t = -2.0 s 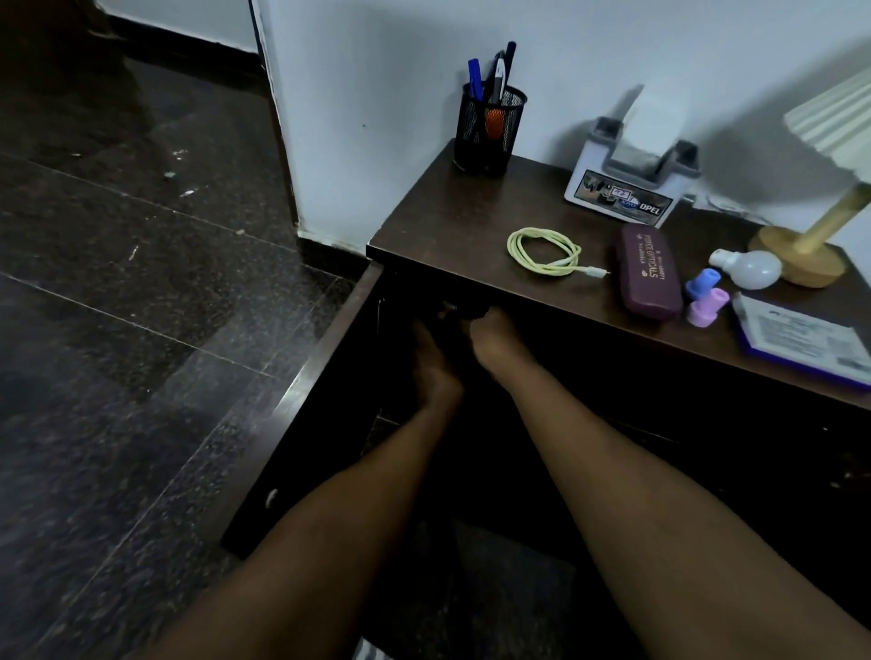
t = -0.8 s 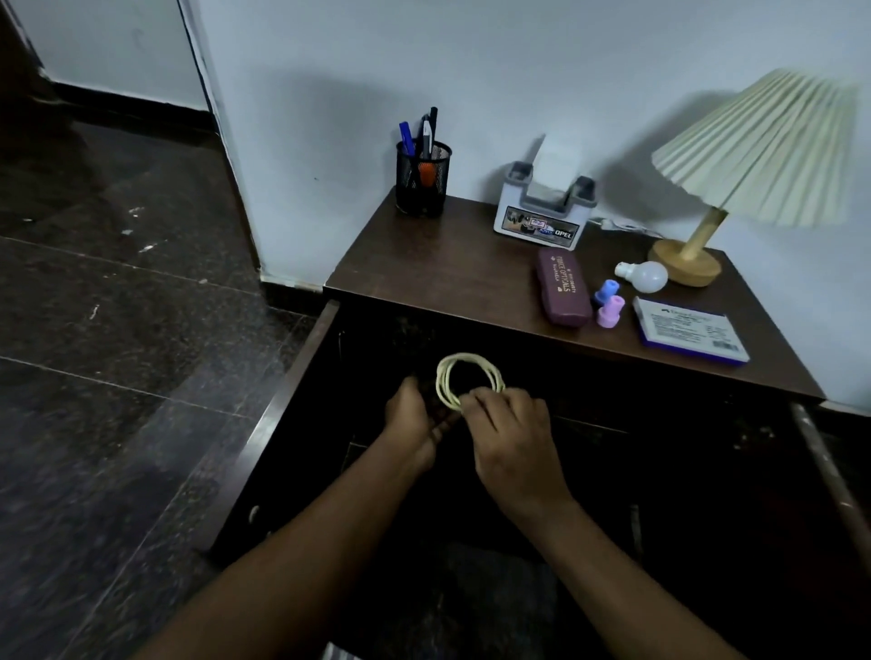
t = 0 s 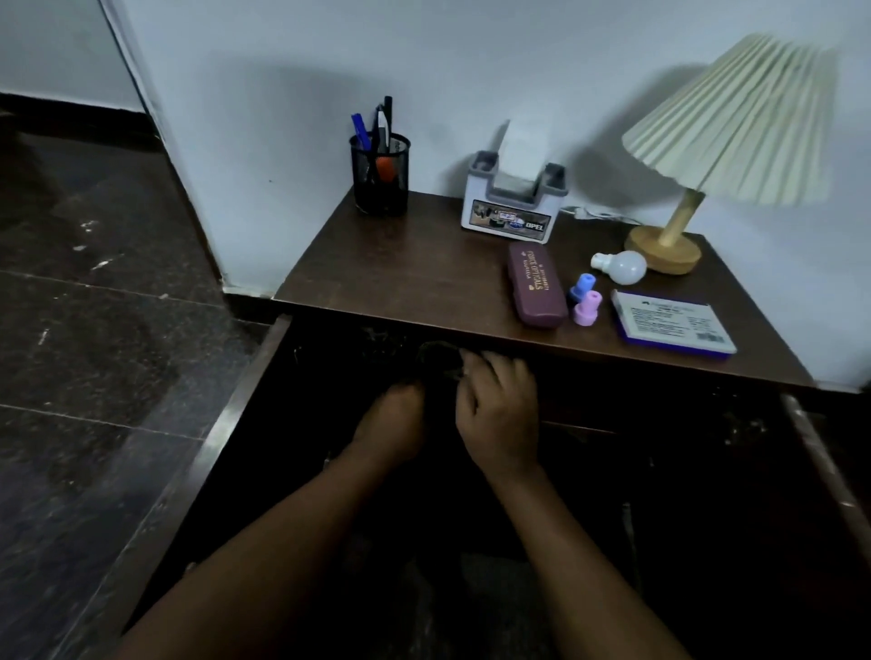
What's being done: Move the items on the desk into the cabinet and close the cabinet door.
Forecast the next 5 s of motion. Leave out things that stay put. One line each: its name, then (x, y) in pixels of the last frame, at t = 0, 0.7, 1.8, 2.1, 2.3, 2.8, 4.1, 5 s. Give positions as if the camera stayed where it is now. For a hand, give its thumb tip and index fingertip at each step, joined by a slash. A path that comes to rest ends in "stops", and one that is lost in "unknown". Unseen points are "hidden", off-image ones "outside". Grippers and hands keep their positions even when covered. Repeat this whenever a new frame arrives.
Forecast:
maroon glasses case: (536, 283) (533, 281) (498, 404) hidden hidden hidden hidden hidden
small blue plastic cap: (581, 287) (581, 287) (581, 287) (581, 287) (581, 287) hidden (546, 364) (551, 365)
small pink plastic cap: (587, 308) (587, 308) (587, 308) (587, 308) hidden hidden (548, 391) hidden
left hand: (425, 412)/(424, 399) (472, 424)/(456, 389) (487, 418)/(496, 364) (481, 431)/(499, 369) (488, 433)/(497, 367) (481, 425)/(480, 362) (549, 410)/(544, 378) (604, 411)/(614, 402)
right hand: (475, 377)/(467, 354) (530, 313)/(552, 300) (493, 416)/(520, 391) (550, 391)/(578, 363) (609, 287)/(634, 245) (585, 298)/(579, 305) (553, 388)/(554, 377) (674, 331)/(699, 315)

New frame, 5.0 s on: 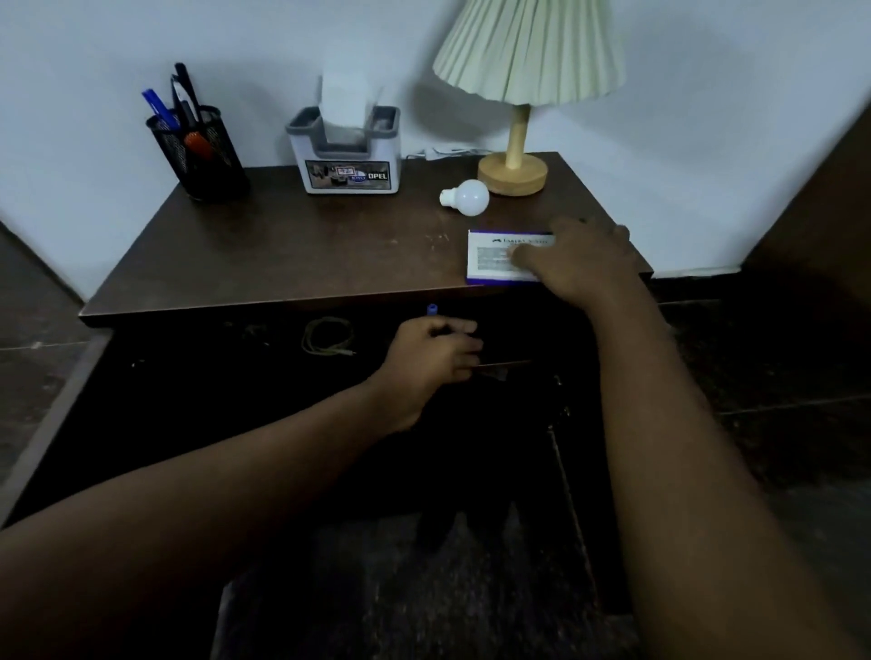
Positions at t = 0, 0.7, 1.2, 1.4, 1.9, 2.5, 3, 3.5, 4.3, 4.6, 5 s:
flat white and purple box: (514, 256) (492, 330) (475, 321) (477, 322) (477, 322) (477, 322) (477, 322) (477, 322) hidden hidden hidden
white light bulb: (467, 197) (467, 197) (467, 197) (467, 197) (465, 197) (516, 318) (518, 319) (525, 341) hidden hidden hidden
brown wooden cabinet door: (655, 434) (655, 434) (655, 434) (655, 434) (655, 434) (655, 434) (655, 434) (709, 456) (544, 401) (515, 404) (512, 404)
brown wooden cabinet door: (75, 435) (75, 435) (75, 435) (75, 435) (75, 435) (75, 435) (75, 435) (75, 435) (75, 435) (75, 435) (99, 509)
left hand: (469, 344)/(480, 333) (466, 371)/(478, 367) (477, 403)/(478, 348) (482, 405)/(481, 358) (481, 382)/(481, 328) (482, 400)/(483, 341) (483, 418)/(486, 370) (404, 460)/(412, 389) (406, 367)/(416, 347) (295, 393)/(309, 372) (22, 505)/(18, 519)
right hand: (513, 249)/(542, 228) (503, 342)/(503, 337) (500, 345)/(490, 321) (515, 315)/(510, 307) (452, 209)/(459, 193) (509, 326)/(520, 311) (517, 322)/(537, 317) (605, 373)/(618, 333) (462, 325)/(466, 345) (369, 377)/(370, 401) (112, 504)/(120, 504)

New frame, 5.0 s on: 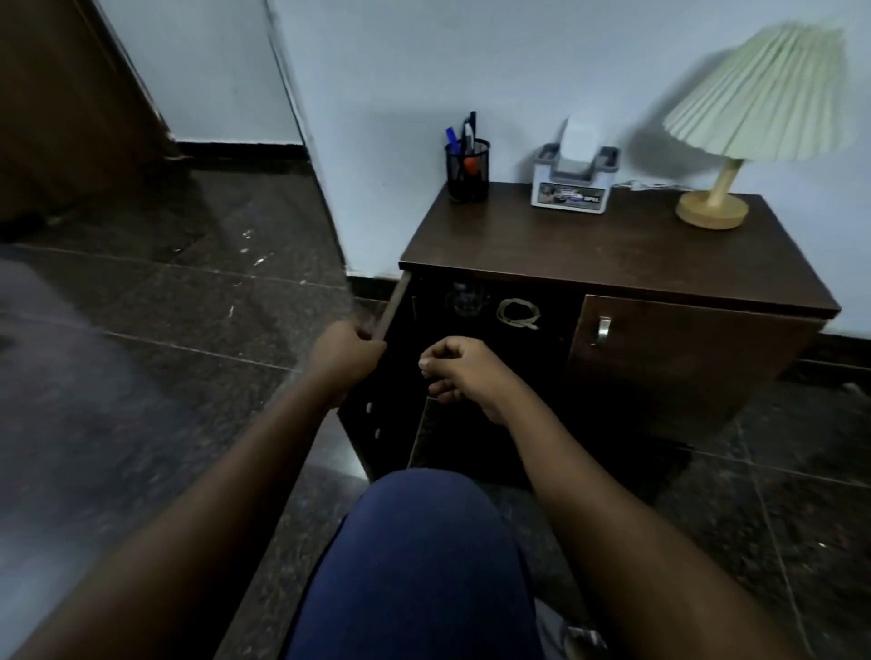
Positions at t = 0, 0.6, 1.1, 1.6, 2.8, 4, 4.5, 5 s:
brown wooden cabinet door: (687, 367) (687, 367) (681, 363) (649, 342) stops
brown wooden cabinet door: (384, 374) (484, 361) (479, 334) (503, 314) stops
grey and white tissue holder: (573, 185) (573, 185) (573, 185) (573, 185) (590, 189) (584, 194) (585, 193) (585, 202)
white tissue paper: (580, 142) (580, 142) (580, 142) (580, 142) (580, 142) (580, 142) (580, 142) (594, 160)
black mesh pen holder: (467, 171) (467, 171) (467, 171) (467, 171) (467, 171) (484, 176) stops
left hand: (380, 350)/(374, 357) (514, 303)/(504, 318) (548, 337)/(564, 313) (570, 321)/(586, 302) (566, 205)/(572, 195) (517, 195)/(442, 157) (583, 206)/(551, 152) (562, 203)/(557, 167)
right hand: (423, 362)/(424, 364) (569, 331)/(575, 335) (599, 336)/(603, 333) (621, 304)/(629, 315) (627, 214)/(610, 190) (718, 188)/(741, 198) (685, 200)/(700, 208) (699, 197)/(706, 203)

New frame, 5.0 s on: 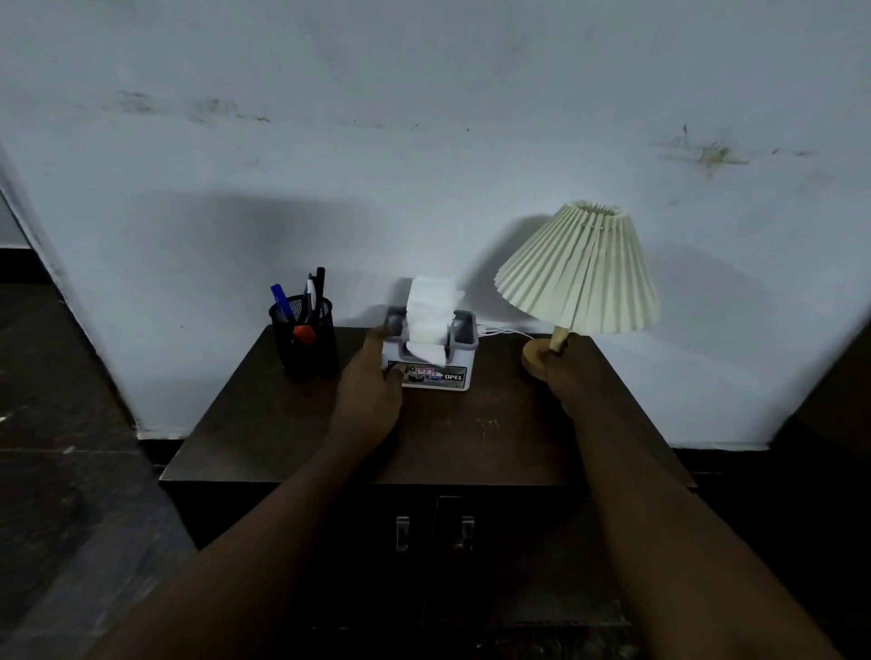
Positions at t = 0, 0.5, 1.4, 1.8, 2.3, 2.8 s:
white tissue paper: (430, 317) (427, 322) (419, 309) (425, 305) (431, 292) (434, 300)
left hand: (400, 367)/(390, 326) (405, 365)/(386, 320) (413, 363)/(391, 316) (425, 326)/(408, 309) (439, 305)/(417, 283) (428, 292)/(410, 245)
right hand: (542, 352)/(548, 356) (447, 368)/(459, 344) (440, 320)/(432, 313) (465, 305)/(467, 280) (443, 310)/(451, 264) (448, 306)/(459, 264)

